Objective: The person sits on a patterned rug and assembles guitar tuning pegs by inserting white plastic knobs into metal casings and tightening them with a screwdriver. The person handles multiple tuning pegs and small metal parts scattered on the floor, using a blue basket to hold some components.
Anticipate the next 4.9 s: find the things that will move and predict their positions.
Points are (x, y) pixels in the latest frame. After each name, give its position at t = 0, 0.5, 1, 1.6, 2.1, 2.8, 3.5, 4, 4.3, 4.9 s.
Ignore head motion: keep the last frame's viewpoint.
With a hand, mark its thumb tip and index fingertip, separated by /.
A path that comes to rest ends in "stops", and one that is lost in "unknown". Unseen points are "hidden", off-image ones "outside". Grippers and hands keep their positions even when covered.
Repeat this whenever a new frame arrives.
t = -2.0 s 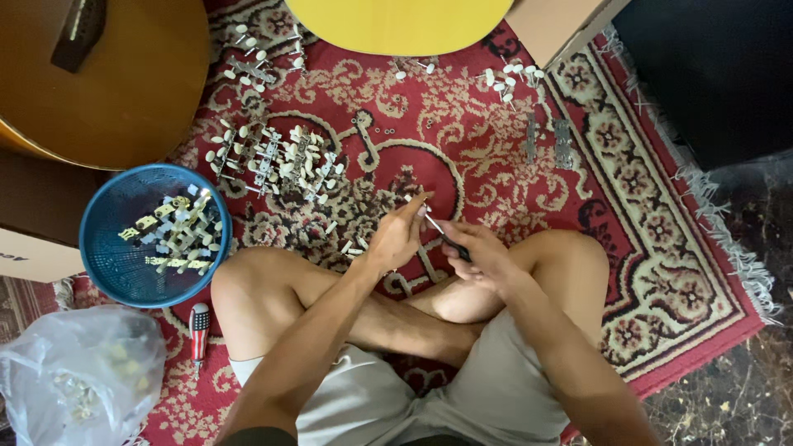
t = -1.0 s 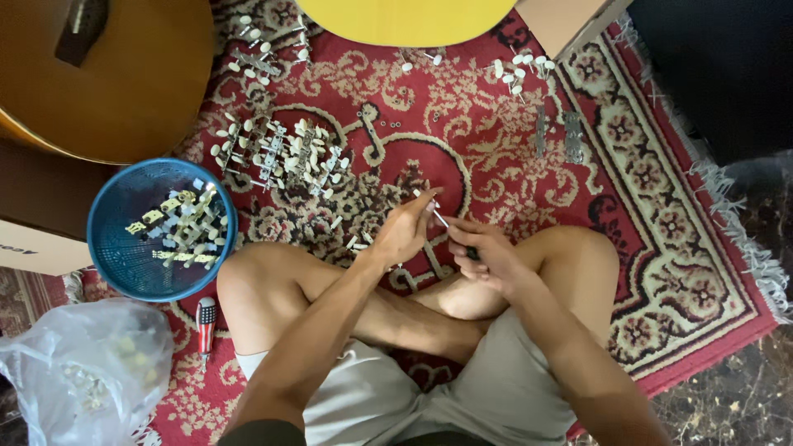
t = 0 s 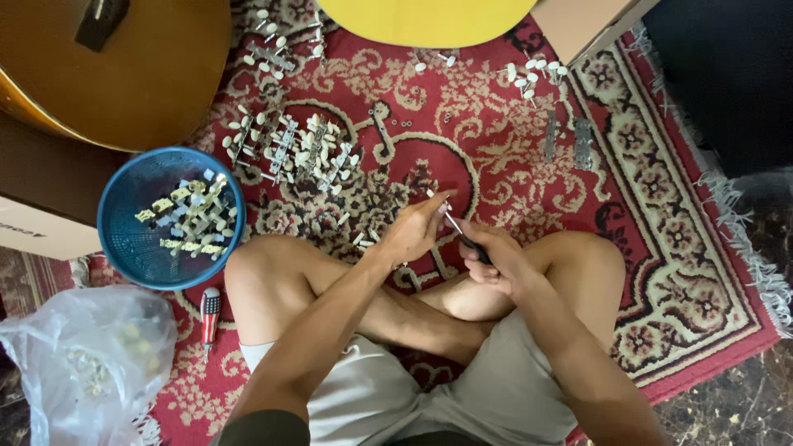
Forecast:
black-handled screwdriver: (470, 242) (470, 238) (468, 237) (462, 231) (464, 237) (443, 216) (444, 219) (439, 220) (462, 235) (463, 232)
left hand: (443, 207)/(454, 191) (442, 207)/(455, 188) (444, 204)/(457, 187) (439, 199)/(450, 182) (444, 202)/(453, 185) (434, 206)/(440, 192) (435, 207)/(442, 193) (431, 212)/(433, 206) (442, 203)/(449, 191) (440, 205)/(448, 191)
right hand: (464, 217)/(456, 236) (466, 218)/(454, 227) (465, 219)/(455, 229) (456, 221)/(450, 213) (458, 226)/(449, 212) (448, 232)/(442, 214) (450, 233)/(444, 214) (445, 237)/(440, 221) (457, 222)/(454, 228) (458, 221)/(446, 216)

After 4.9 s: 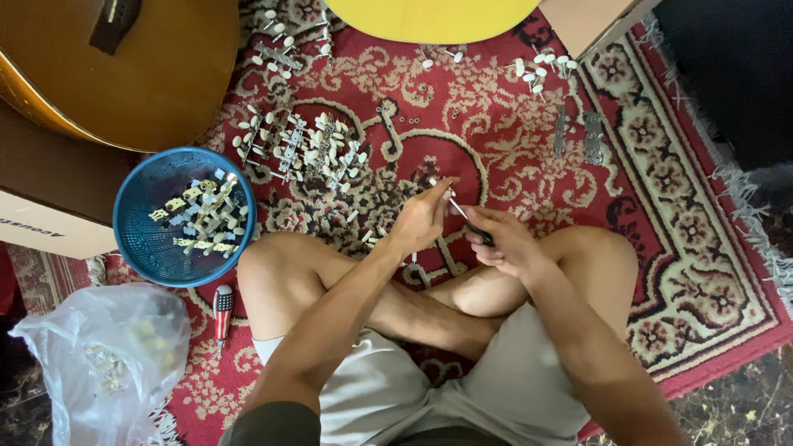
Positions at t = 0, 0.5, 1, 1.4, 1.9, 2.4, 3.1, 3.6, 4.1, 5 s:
black-handled screwdriver: (472, 227) (449, 220) (478, 230) (477, 225) (476, 204) (481, 201) (481, 201) hidden hidden hidden
metal tuner plate assembly: (442, 190) (432, 203) (447, 195) (441, 183) (415, 166) (404, 177) (402, 146) (436, 164) (435, 154) (437, 151)
white-knobbed tuning peg: (456, 56) (456, 56) (456, 56) (456, 56) (456, 56) (456, 56) (460, 73) (452, 110) (442, 161) (442, 163)
left hand: (449, 199)/(457, 186) (438, 207)/(438, 202) (451, 202)/(464, 184) (444, 189)/(456, 167) (415, 165)/(420, 161) (402, 173)/(399, 159) (399, 159)/(405, 150) (425, 175)/(431, 160) (431, 171)/(439, 162) (426, 166)/(435, 174)
right hand: (467, 216)/(455, 211) (451, 230)/(445, 222) (469, 219)/(460, 218) (469, 210)/(462, 220) (471, 209)/(473, 197) (470, 139)/(478, 131) (454, 87)/(460, 81) (437, 171)/(436, 162) (441, 159)/(440, 155) (438, 167)/(441, 160)

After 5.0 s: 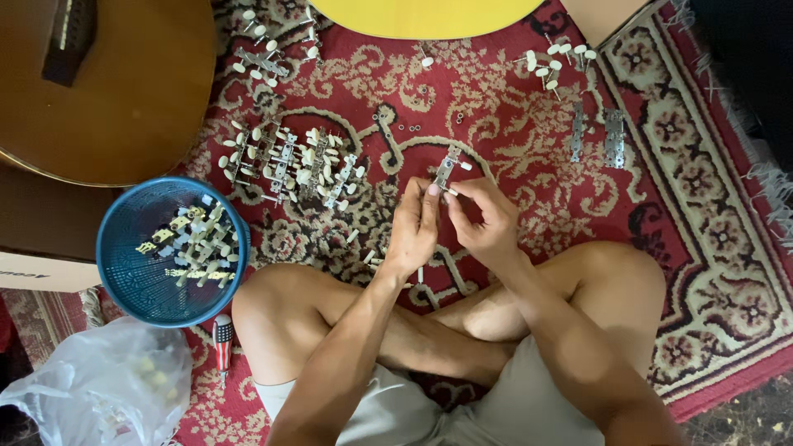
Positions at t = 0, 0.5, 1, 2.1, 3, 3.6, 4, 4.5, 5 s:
metal tuner plate assembly: (444, 172) (447, 173) (448, 179) (464, 185) (447, 177) (452, 180) (451, 179) (360, 152) (345, 150)
white-knobbed tuning peg: (451, 192) (454, 193) (450, 196) (483, 185) (456, 190) (460, 196) (458, 197) (374, 154) (364, 153)
left hand: (432, 189)/(442, 196) (434, 197)/(447, 206) (442, 204)/(444, 200) (452, 204)/(458, 206) (440, 202)/(450, 198) (440, 200)/(448, 207) (438, 198)/(450, 209) (364, 165)/(374, 165) (353, 165)/(356, 166)
right hand: (447, 194)/(450, 188) (450, 195)/(455, 193) (445, 197)/(442, 193) (464, 194)/(461, 215) (456, 200)/(457, 193) (457, 200)/(459, 218) (451, 198)/(454, 212) (472, 178)/(477, 180) (464, 182)/(467, 183)

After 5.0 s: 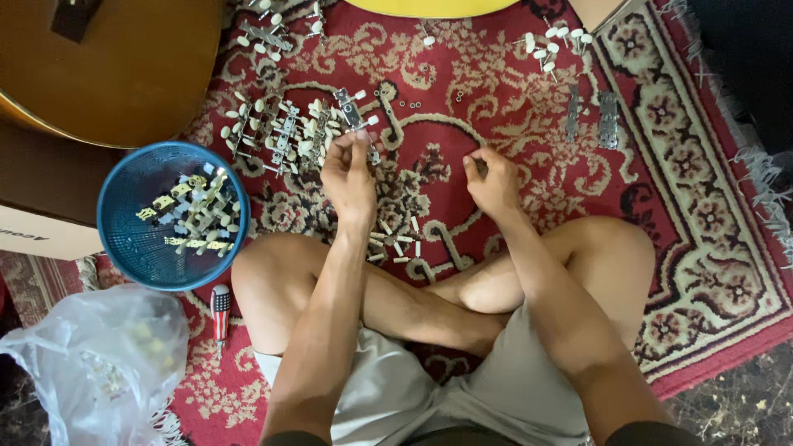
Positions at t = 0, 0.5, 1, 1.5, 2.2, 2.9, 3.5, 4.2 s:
metal tuner plate assembly: (352, 118) (336, 127) (327, 127) (346, 123) (369, 147) (451, 168) (451, 168) (367, 123)
white-knobbed tuning peg: (370, 121) (354, 127) (341, 124) (358, 115) (367, 143) (465, 168) (466, 167) (378, 114)
left hand: (359, 133)/(362, 135) (343, 141)/(347, 147) (334, 140)/(339, 144) (353, 131)/(356, 136) (371, 147)/(376, 151) (450, 187)/(451, 163) (453, 182)/(448, 157) (377, 137)/(374, 128)
right hand: (465, 161)/(469, 162) (463, 170)/(467, 172) (426, 128)/(429, 121) (434, 230)/(414, 217) (401, 258)/(402, 247) (460, 176)/(464, 174) (454, 177)/(457, 171) (449, 140)/(449, 132)

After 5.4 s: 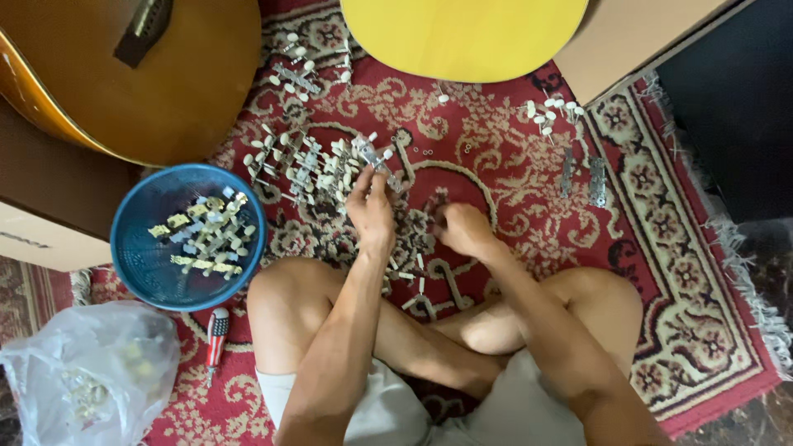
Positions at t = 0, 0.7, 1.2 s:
white-knobbed tuning peg: (387, 155) (397, 160) (403, 161)
right hand: (437, 232)/(441, 228) (449, 234)/(447, 228) (454, 224)/(449, 219)

